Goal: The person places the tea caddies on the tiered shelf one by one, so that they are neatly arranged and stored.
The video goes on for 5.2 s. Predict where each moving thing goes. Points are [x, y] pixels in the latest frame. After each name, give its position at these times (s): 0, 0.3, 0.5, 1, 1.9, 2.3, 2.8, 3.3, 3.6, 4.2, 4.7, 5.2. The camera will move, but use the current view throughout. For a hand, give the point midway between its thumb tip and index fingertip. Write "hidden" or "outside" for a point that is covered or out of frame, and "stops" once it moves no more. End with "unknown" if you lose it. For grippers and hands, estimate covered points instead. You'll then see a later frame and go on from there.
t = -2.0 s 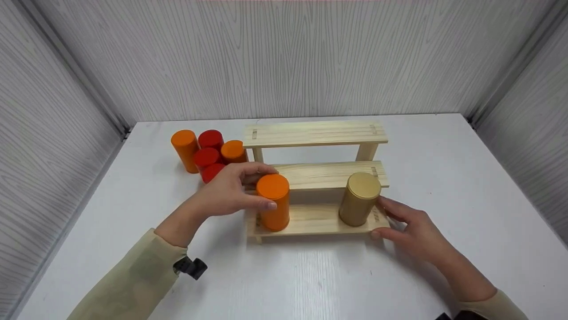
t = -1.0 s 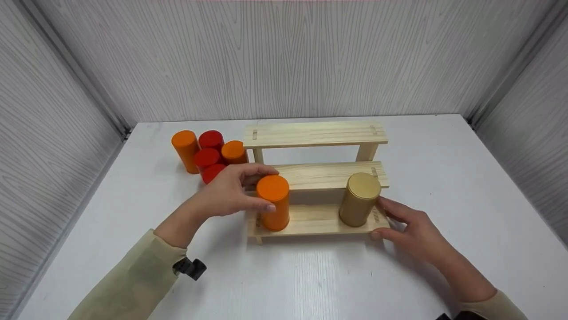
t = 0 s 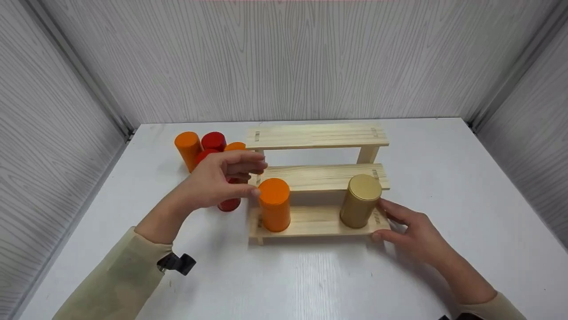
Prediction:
red tea caddy: [228, 203] [228, 203] [228, 203] [228, 203] [228, 203] [224, 186] [226, 189] [230, 190] [230, 191] [228, 194] [228, 188] [228, 183]
left hand: [259, 171] [239, 156] [227, 147] [209, 143] [206, 161] [209, 164] [215, 170] [224, 176] [225, 176] [223, 176] [219, 167] [221, 160]

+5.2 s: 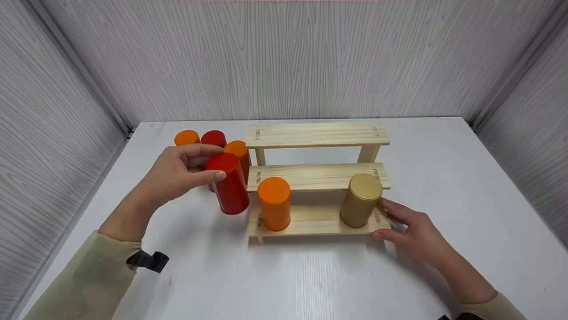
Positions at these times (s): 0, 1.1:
red tea caddy: [228, 183] [243, 160]
left hand: [221, 159] [234, 135]

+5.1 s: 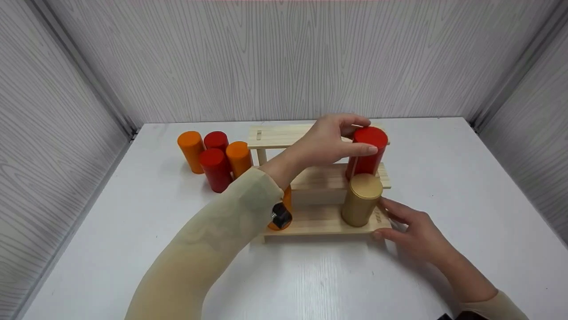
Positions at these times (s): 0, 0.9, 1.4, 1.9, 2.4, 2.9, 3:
left hand: [369, 133] [370, 133] [362, 127] [337, 116] [301, 109] [255, 109] [248, 110]

